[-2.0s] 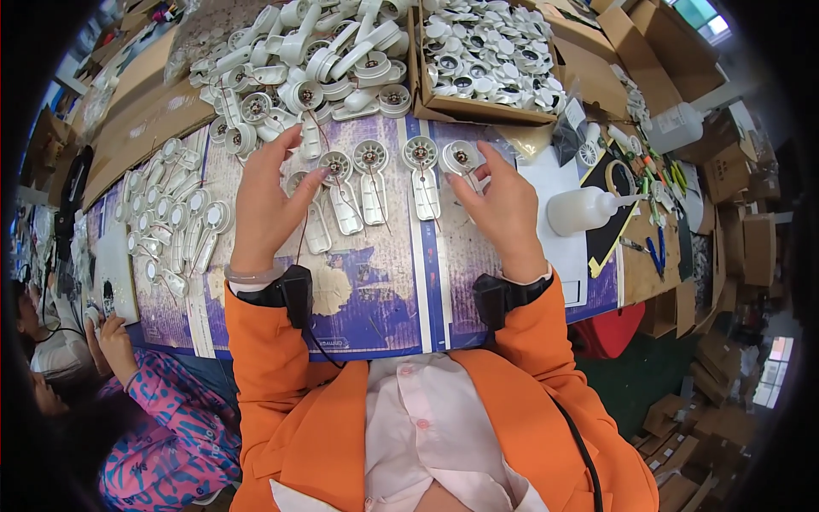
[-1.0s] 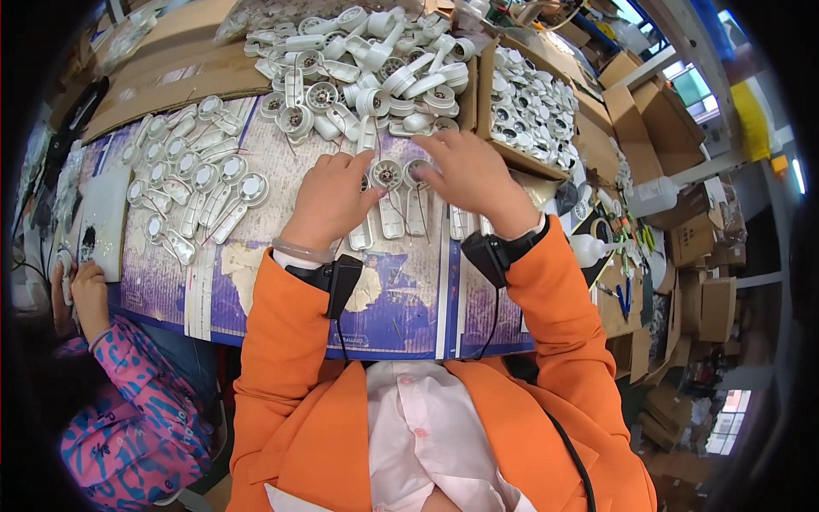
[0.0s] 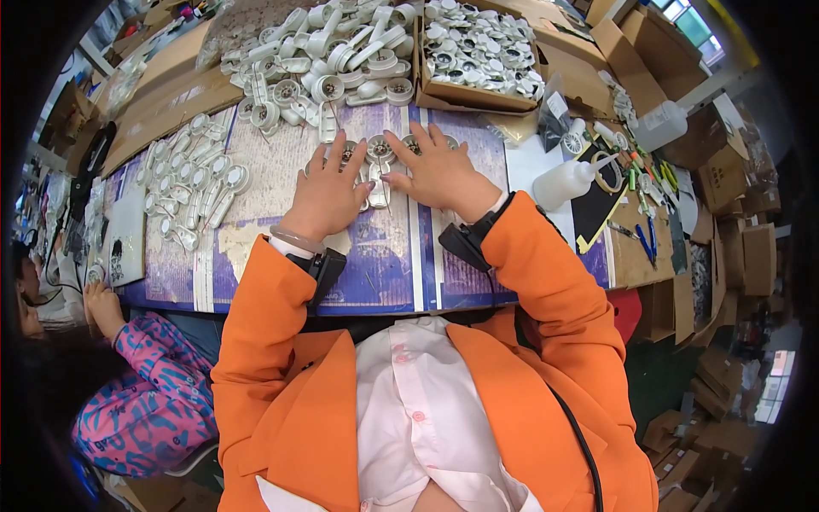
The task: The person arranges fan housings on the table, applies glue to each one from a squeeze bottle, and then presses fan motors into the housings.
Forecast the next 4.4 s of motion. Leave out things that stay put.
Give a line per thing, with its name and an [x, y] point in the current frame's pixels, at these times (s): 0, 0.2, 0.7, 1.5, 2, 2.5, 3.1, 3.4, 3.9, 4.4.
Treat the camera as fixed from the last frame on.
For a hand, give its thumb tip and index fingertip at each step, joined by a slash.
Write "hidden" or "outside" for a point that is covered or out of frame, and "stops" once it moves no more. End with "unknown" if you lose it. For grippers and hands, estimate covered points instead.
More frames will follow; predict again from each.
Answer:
white fan housing: hidden hidden [351, 288] [341, 270] [337, 261] stops
white fan housing: [354, 166] [360, 190] [370, 229] [366, 236] [352, 235] stops
white fan housing: [379, 168] [389, 201] [400, 233] [403, 237] stops
white fan housing: [412, 154] [422, 183] [432, 218] [433, 227] stops
white fan housing: hidden hidden hidden hidden [360, 96] [368, 92] [384, 133] [385, 128] [388, 149] [415, 185]
white fan housing: [329, 104] [329, 104] [329, 104] [329, 104] [329, 104] [329, 104] [324, 109] [334, 125] [346, 173] [322, 160]
white fan housing: hidden [289, 99] [289, 99] [289, 99] [289, 99] [289, 99] [292, 100] [310, 105] [339, 138] [351, 151]
left hand: [367, 187]/[361, 145] [374, 214]/[369, 171] [372, 252]/[371, 203] [357, 247]/[367, 197] [322, 151]/[305, 120] [329, 141]/[304, 118] [328, 141]/[312, 120] [314, 153]/[308, 129] [313, 181]/[327, 158] [291, 156]/[301, 132]
right hand: [391, 178]/[391, 136] [404, 212]/[397, 166] [420, 241]/[406, 192] [415, 232]/[412, 185] [413, 157]/[407, 121] [398, 119]/[399, 94] [394, 155]/[394, 127] [400, 154]/[397, 130] [408, 162]/[393, 139] [367, 147]/[354, 140]

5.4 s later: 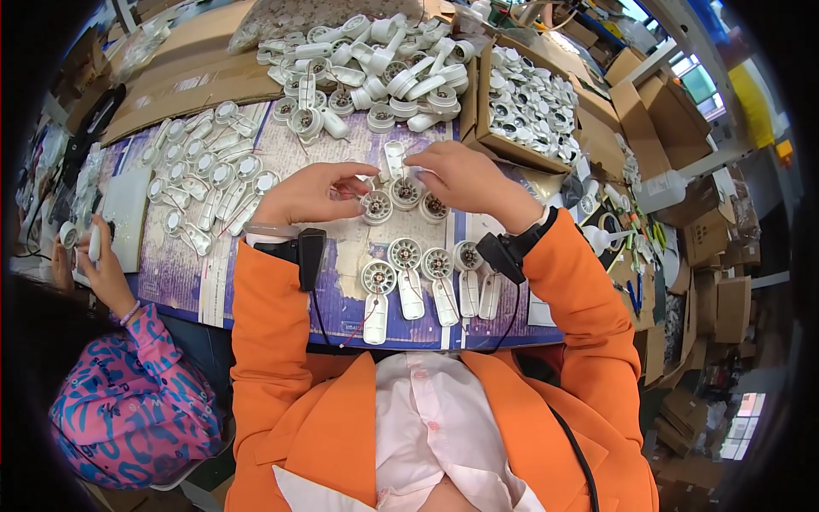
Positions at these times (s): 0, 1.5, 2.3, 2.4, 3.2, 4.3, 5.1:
white fan housing: [374, 200] [378, 231] stops
white fan housing: [402, 179] [410, 225] stops
white fan housing: hidden hidden [422, 174] [423, 174] [508, 206] [495, 219] [495, 219]
white fan housing: hidden [429, 119] [430, 196] [429, 196] [430, 183] [428, 169] [458, 177]
left hand: [355, 208]/[378, 171] [366, 203]/[380, 187] [367, 200]/[377, 179] [368, 201]/[378, 179] [362, 198]/[375, 173] [361, 176]/[352, 163] [367, 178]/[371, 171]
right hand: [426, 183]/[406, 168] [452, 106]/[438, 74] [449, 198]/[434, 161] [450, 198]/[434, 162] [514, 192]/[513, 204] [426, 177]/[421, 165] [449, 103]/[442, 89]

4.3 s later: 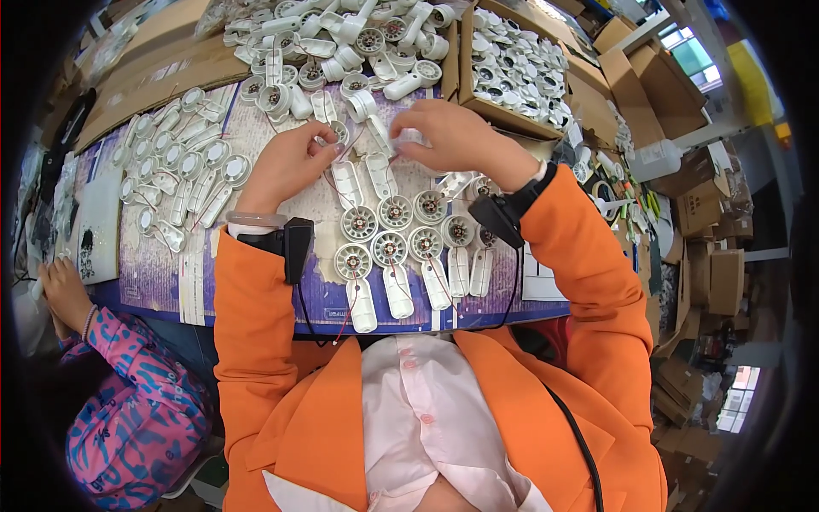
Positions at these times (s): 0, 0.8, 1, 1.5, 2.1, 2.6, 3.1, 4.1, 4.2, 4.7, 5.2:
white fan housing: [408, 138] [442, 146] [438, 147] [414, 151] [404, 185] stops
left hand: [336, 151]/[327, 137] [343, 152]/[347, 144] [342, 163]/[346, 154] [343, 173]/[346, 158] [339, 171]/[341, 151] [337, 165]/[341, 144] [331, 164]/[337, 146] [345, 151]/[336, 137] [345, 152]/[340, 139] [344, 182]/[334, 146] [346, 192]/[334, 156]
right hand: [406, 148]/[401, 135] [428, 67]/[421, 53] [434, 122]/[424, 107] [430, 172]/[416, 145] [458, 193]/[437, 182] [449, 164]/[421, 156] [473, 161]/[458, 150] [425, 340]/[423, 265] [419, 337]/[410, 266] [467, 294]/[491, 218] [474, 251]/[496, 196]

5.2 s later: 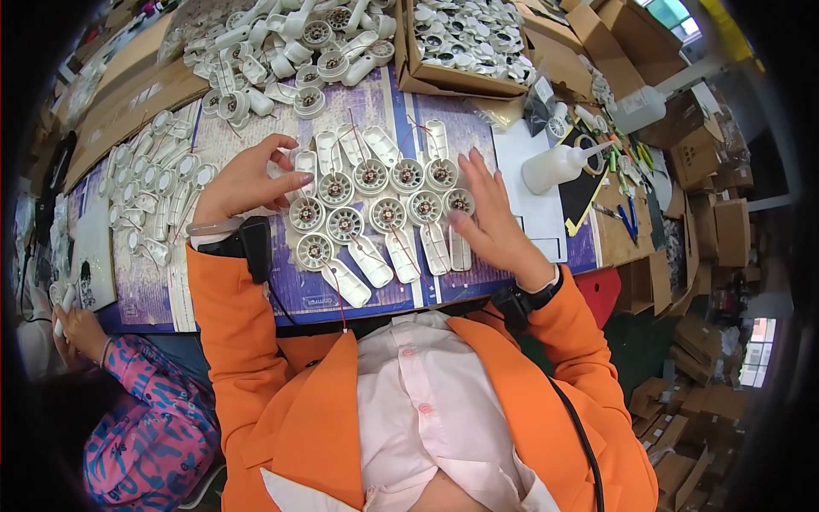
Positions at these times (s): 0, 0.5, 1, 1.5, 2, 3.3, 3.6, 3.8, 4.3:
left hand: [308, 181]/[295, 149] [278, 132]/[275, 127] [282, 116]/[273, 121] [290, 129]/[267, 149] [282, 126]/[267, 149] unknown
right hand: [448, 220]/[462, 160] [497, 143]/[481, 114] [503, 136]/[491, 139] [491, 152]/[510, 169] [494, 152]/[513, 170] [491, 138]/[513, 167] unknown

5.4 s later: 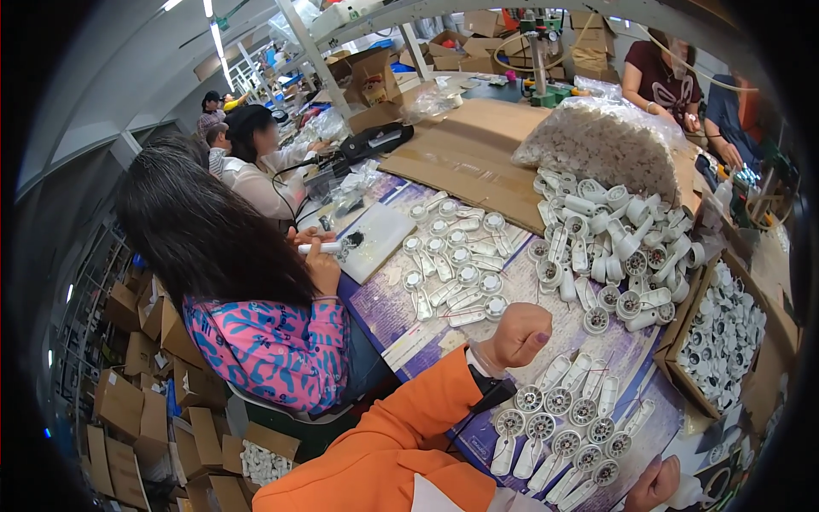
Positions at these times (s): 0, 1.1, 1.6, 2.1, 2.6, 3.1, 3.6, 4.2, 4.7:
left hand: [547, 333]/[535, 341] [546, 336]/[535, 341] [547, 334]/[535, 341] [549, 343]/[536, 345] [525, 341]/[524, 341] [439, 482]/[454, 461] [437, 506]/[447, 489] [496, 498]/[467, 471] [519, 491]/[476, 476]
right hand: [662, 452]/[653, 481] [661, 451]/[654, 480] [662, 455]/[651, 481] [663, 455]/[649, 480] [666, 452]/[656, 478] [682, 426]/[677, 435] [684, 422]/[681, 424] [686, 434]/[676, 445] [687, 440]/[676, 449]

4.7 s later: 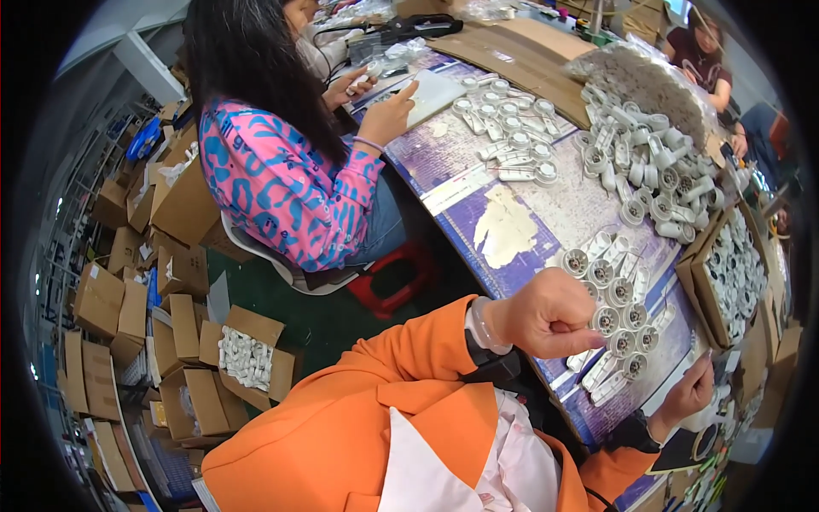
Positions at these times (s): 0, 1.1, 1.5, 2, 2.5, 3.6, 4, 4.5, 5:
left hand: [594, 344]/[547, 324] [588, 360]/[543, 340] [592, 356]/[548, 338] [578, 293]/[544, 298] [518, 241]/[524, 248] [552, 259]/[567, 244] [548, 269]/[559, 267] [610, 316]/[618, 307] outside/[660, 500]
right hand: [705, 356]/[692, 366] [705, 355]/[692, 367] [704, 353]/[696, 356] [705, 347]/[694, 360] [701, 342]/[689, 361] [694, 345]/[679, 364] [730, 370]/[718, 316] [729, 371]/[716, 314] [734, 378]/[723, 322]

